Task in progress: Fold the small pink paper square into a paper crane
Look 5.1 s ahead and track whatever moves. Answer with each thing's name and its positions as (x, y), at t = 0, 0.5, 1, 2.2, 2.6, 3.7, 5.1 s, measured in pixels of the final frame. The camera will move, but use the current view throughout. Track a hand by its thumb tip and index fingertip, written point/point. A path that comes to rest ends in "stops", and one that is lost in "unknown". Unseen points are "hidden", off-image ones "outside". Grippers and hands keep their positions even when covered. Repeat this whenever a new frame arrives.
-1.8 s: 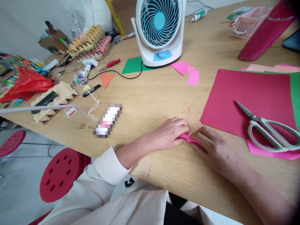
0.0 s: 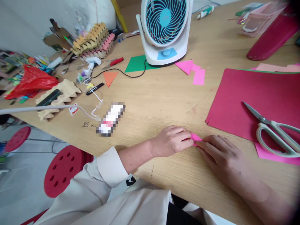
right hand: (200, 149)/(198, 149) (198, 146)/(194, 145) (198, 145)/(195, 144) (199, 145)/(199, 147) (203, 146)/(203, 147) (203, 144)/(206, 149) (210, 146)/(214, 151)

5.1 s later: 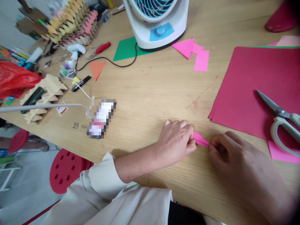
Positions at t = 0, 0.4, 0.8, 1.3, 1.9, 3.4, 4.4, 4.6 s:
small folded pink paper: (198, 139) (198, 140) (199, 138) (199, 139) (198, 138) (195, 137) stops
right hand: (214, 147)/(218, 153) (223, 169)/(207, 156) (215, 167)/(205, 156) (225, 171)/(214, 155) (225, 169)/(207, 154) (211, 166)/(197, 148) (209, 163)/(193, 143) (209, 162)/(193, 143)

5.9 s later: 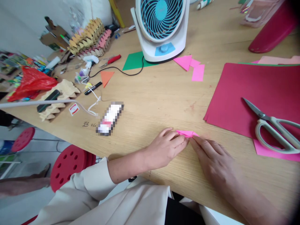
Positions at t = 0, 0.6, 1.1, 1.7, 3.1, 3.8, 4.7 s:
small folded pink paper: (188, 134) (189, 133) (188, 134) (188, 134) (194, 135) (194, 147) (192, 145)
left hand: (179, 148)/(189, 140) (182, 154)/(188, 140) (186, 156)/(191, 140) (187, 156)/(190, 140) (204, 134)/(201, 129) (199, 145)/(203, 139) (186, 138)/(197, 141)
right hand: (202, 154)/(190, 140) (202, 155)/(191, 141) (202, 155)/(190, 142) (203, 154)/(190, 142) (206, 155)/(200, 148) (205, 151)/(202, 152) (194, 149)/(193, 147)

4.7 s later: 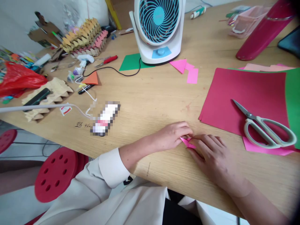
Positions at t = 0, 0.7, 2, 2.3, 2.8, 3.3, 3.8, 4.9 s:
left hand: (182, 137)/(192, 140) (186, 142)/(185, 144) (185, 142)/(183, 143) (184, 141)/(181, 142) (182, 140)/(178, 141) (177, 139)/(176, 141) (178, 139)/(176, 141) (179, 157)/(186, 142)

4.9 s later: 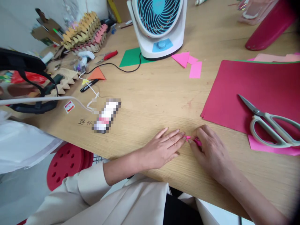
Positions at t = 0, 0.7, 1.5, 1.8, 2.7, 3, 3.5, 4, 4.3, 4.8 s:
left hand: (178, 154)/(187, 140) (186, 166)/(187, 140) (187, 168)/(190, 141) (185, 167)/(190, 140) (186, 172)/(187, 141) (188, 173)/(187, 140) (191, 177)/(189, 141) (194, 178)/(190, 140) (194, 178)/(191, 140) (196, 176)/(191, 139)
right hand: (193, 139)/(193, 143) (194, 140)/(194, 143) (201, 139)/(198, 142) (195, 140)/(196, 143) (197, 140)/(198, 145) (198, 140)/(199, 144) (199, 140)/(199, 143) (201, 141)/(200, 143) stops

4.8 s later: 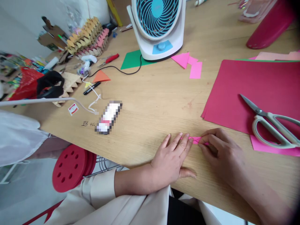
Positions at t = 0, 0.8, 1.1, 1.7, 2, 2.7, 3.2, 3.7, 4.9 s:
small folded pink paper: (196, 140) (198, 140) (198, 141) (200, 141) (200, 142) (199, 141) (199, 142) (199, 141) (205, 130)
left hand: (198, 177)/(192, 140) (199, 181)/(195, 141) (197, 175)/(196, 140) (202, 178)/(197, 139) (196, 175)/(199, 140) (195, 178)/(198, 139) (197, 176)/(198, 140) (202, 177)/(197, 140) (200, 138)/(198, 135)
right hand: (203, 143)/(201, 145) (204, 143)/(202, 144) (204, 143)/(199, 142) (211, 150)/(201, 145) (213, 158)/(201, 149) (220, 161)/(199, 141) (223, 165)/(202, 149) (218, 166)/(198, 150) (204, 136)/(206, 129)

